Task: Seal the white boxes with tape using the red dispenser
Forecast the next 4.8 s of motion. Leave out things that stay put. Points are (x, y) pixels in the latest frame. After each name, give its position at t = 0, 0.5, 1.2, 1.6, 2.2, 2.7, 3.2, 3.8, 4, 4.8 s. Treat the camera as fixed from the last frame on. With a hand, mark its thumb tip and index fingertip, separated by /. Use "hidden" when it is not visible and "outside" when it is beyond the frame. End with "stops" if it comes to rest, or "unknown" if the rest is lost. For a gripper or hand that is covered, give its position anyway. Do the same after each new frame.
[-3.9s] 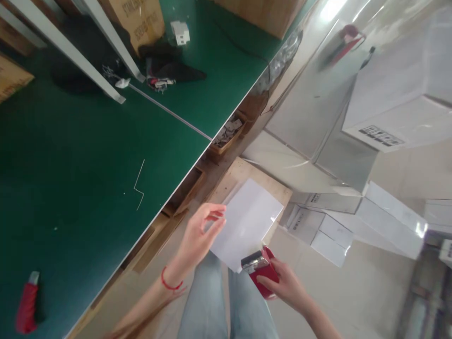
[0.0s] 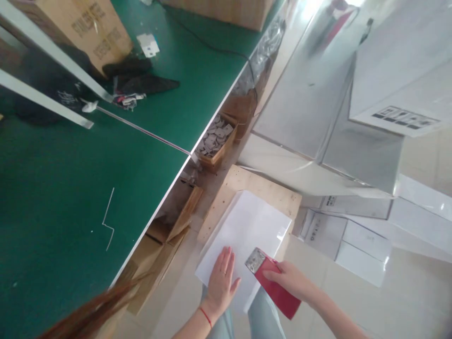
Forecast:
red tape dispenser: (274, 282) (308, 299) (322, 303) (308, 288) (295, 275) (280, 262) (305, 294) outside (261, 331) (232, 317)
left hand: (236, 274)/(234, 253) (238, 279)/(247, 258) (245, 274)/(257, 258) (266, 272)/(271, 247) (262, 268)/(268, 247) (273, 275)/(274, 261) unknown
right hand: (267, 273)/(271, 283) (301, 293)/(307, 300) (316, 297)/(319, 302) (304, 284)/(304, 287) (290, 268)/(292, 270) (275, 255)/(276, 257) (306, 285)/(303, 295) outside (250, 323)/(259, 331) (223, 307)/(233, 322)

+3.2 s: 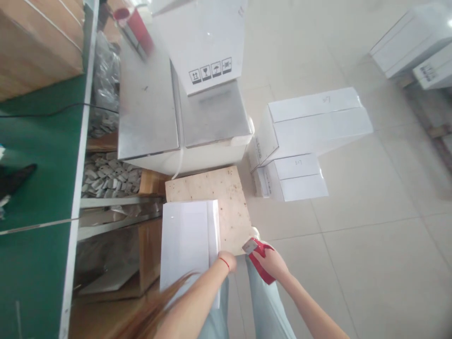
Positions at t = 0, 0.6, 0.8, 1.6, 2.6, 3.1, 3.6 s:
red tape dispenser: (260, 259) (215, 324) (192, 336) (184, 335) (192, 329) (204, 335) (255, 322)
right hand: (256, 251)/(261, 260) (204, 332)/(220, 328) (179, 336)/(198, 334) (173, 333)/(192, 338) (183, 325)/(197, 331) (195, 326)/(203, 335) (246, 313)/(255, 322)

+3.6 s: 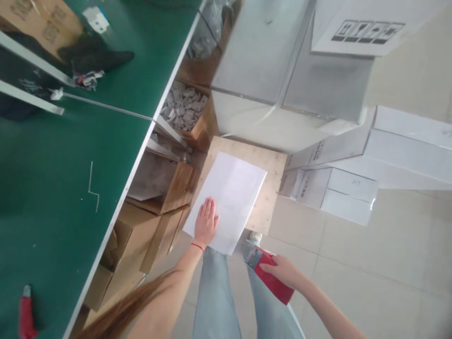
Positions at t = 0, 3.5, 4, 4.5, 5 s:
red tape dispenser: (270, 273) (219, 250) (217, 257) (219, 242) (223, 240)
left hand: (218, 216)/(215, 200) (194, 270)/(201, 257) (203, 271)/(207, 272) unknown
right hand: (263, 264)/(269, 273) (216, 261)/(226, 246) (213, 267)/(224, 251) (214, 248)/(224, 241) (217, 243)/(226, 238)

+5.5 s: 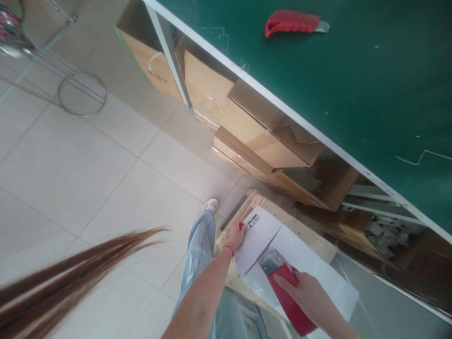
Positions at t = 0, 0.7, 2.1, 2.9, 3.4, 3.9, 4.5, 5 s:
red tape dispenser: (287, 290) (285, 283) (290, 299) (311, 304) (321, 308) (306, 298) (277, 318) (266, 294)
left hand: (244, 225)/(244, 227) (257, 261)/(258, 239) (265, 267)/(278, 238) (294, 301)/(318, 284) (314, 331)/(348, 319) outside/(330, 337) (333, 319)/(348, 306) outside
right hand: (279, 273)/(286, 289) (278, 273)/(286, 290) (324, 314)/(326, 326) outside outside outside outside (310, 329)/(305, 329)

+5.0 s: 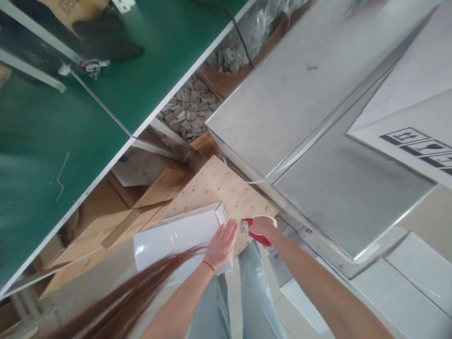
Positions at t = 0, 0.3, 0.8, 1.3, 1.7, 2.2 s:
red tape dispenser: (256, 232) (260, 222) (277, 253) (346, 192) (354, 199) (354, 199)
left hand: (233, 240)/(238, 227) (243, 259)/(244, 237) (239, 260)/(236, 257) (238, 282)/(236, 265) stops
right hand: (251, 228)/(256, 228) (244, 228)/(249, 229) (264, 256)/(268, 253) (326, 221)/(343, 208) (239, 225)/(234, 236) (245, 222)/(246, 224)

